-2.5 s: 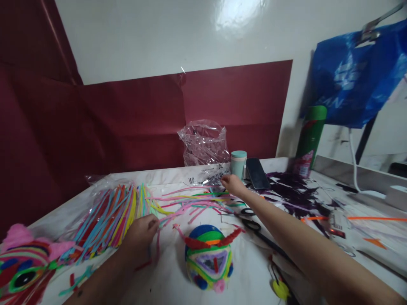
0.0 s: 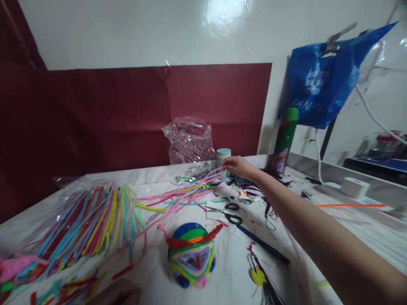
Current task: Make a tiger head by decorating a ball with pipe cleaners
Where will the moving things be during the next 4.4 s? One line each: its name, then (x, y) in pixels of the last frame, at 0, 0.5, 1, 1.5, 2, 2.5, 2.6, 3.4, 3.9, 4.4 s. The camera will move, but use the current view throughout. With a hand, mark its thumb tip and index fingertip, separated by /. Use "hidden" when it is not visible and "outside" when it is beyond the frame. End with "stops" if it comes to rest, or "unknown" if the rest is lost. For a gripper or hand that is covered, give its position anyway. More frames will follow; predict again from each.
pink pipe cleaner: (198, 182) (209, 153) hidden outside hidden hidden hidden hidden hidden hidden
right hand: (224, 167)/(220, 168) (237, 152)/(236, 156) outside outside outside outside outside outside outside outside

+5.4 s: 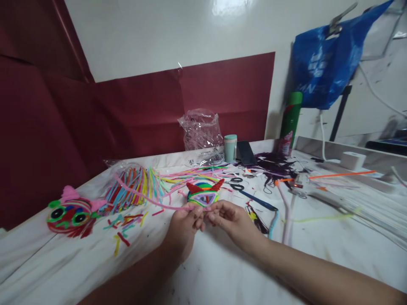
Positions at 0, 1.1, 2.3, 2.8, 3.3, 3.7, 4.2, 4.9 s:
pink pipe cleaner: (156, 203) (157, 203) (164, 239) (168, 230) (170, 230) (172, 227) stops
left hand: (204, 206)/(198, 215) (205, 212)/(202, 218) (205, 218)/(208, 227) (206, 217)/(207, 224) (206, 221)/(209, 228) (206, 218)/(208, 223) (208, 223)/(210, 229) (206, 221)/(209, 229)
right hand: (208, 212)/(210, 213) (208, 218)/(207, 218) (211, 216)/(211, 223) (208, 218)/(208, 223) (214, 220)/(213, 227) (208, 217)/(208, 219) (212, 222)/(213, 229) (214, 221)/(213, 229)

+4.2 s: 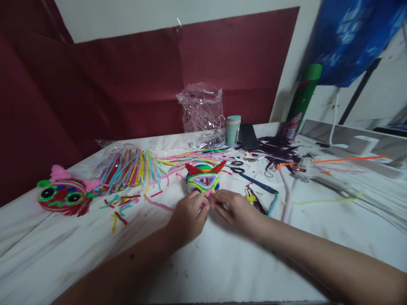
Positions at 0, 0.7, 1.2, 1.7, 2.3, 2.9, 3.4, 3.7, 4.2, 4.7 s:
right hand: (211, 204)/(211, 211) (212, 203)/(211, 211) (208, 199)/(208, 202) (214, 207)/(212, 212) (207, 200)/(208, 203) (212, 205)/(212, 211) (211, 200)/(213, 206) (215, 208)/(213, 214) (207, 201)/(209, 204) (213, 208)/(211, 214)

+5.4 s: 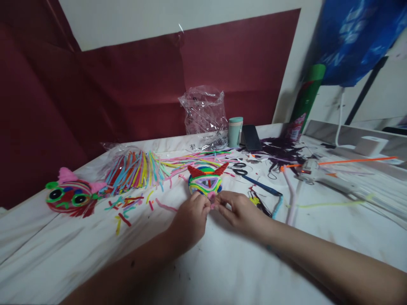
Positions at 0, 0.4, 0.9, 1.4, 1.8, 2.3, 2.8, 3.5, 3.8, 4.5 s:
pink pipe cleaner: (175, 210) (178, 207) (175, 206) (175, 208) (175, 205) (176, 206) (180, 205) (198, 208) (202, 195) (206, 194)
left hand: (205, 206)/(209, 213) (209, 209)/(210, 217) (207, 203)/(208, 209) (209, 211)/(210, 217) (207, 204)/(207, 210) (207, 207)/(209, 216) (209, 214)/(211, 222) (207, 204)/(209, 210) (202, 194)/(202, 198) (199, 184)/(198, 188)
right hand: (216, 205)/(217, 212) (215, 209)/(214, 215) (210, 203)/(211, 208) (214, 211)/(215, 219) (210, 203)/(212, 207) (218, 208)/(216, 215) (220, 215)/(218, 223) (211, 203)/(211, 209) (220, 188)/(218, 188) (221, 191)/(215, 178)

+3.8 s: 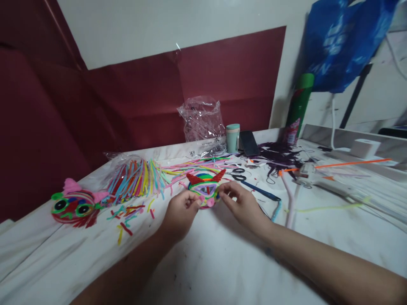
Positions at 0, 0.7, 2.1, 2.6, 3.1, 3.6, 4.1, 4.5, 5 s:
pink pipe cleaner: (201, 202) (205, 201) (208, 203) (206, 214) (200, 210) (207, 216) (205, 207) (208, 210) (209, 220)
left hand: (201, 201)/(201, 205) (198, 191)/(197, 195) (210, 206)/(210, 212) (208, 214)/(211, 221) (204, 211)/(205, 217) (205, 213)/(207, 221) (203, 209)/(203, 216) (206, 212)/(207, 220) (207, 218)/(209, 225)
right hand: (219, 195)/(217, 195) (220, 198)/(214, 185) (213, 205)/(212, 211) (216, 215)/(216, 223) (208, 213)/(208, 214) (215, 214)/(214, 221) (208, 211)/(209, 214) (210, 211)/(212, 218) (214, 218)/(215, 224)

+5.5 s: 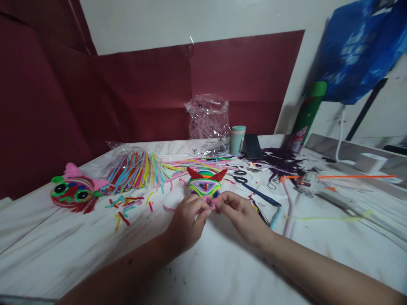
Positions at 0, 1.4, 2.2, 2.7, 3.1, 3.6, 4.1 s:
pink pipe cleaner: (209, 206) (210, 208) (212, 200) (212, 204) (215, 213) (214, 233) (213, 221)
left hand: (207, 209)/(208, 218) (204, 211)/(207, 216) (210, 207)/(209, 219) (208, 211)/(208, 223) (211, 214)/(212, 227) (213, 230)/(215, 245) (211, 220)/(212, 233)
right hand: (214, 203)/(216, 209) (218, 201)/(216, 206) (219, 199)/(221, 205) (214, 208)/(216, 210) (219, 198)/(219, 203) (236, 180)/(238, 189) (222, 199)/(223, 205)

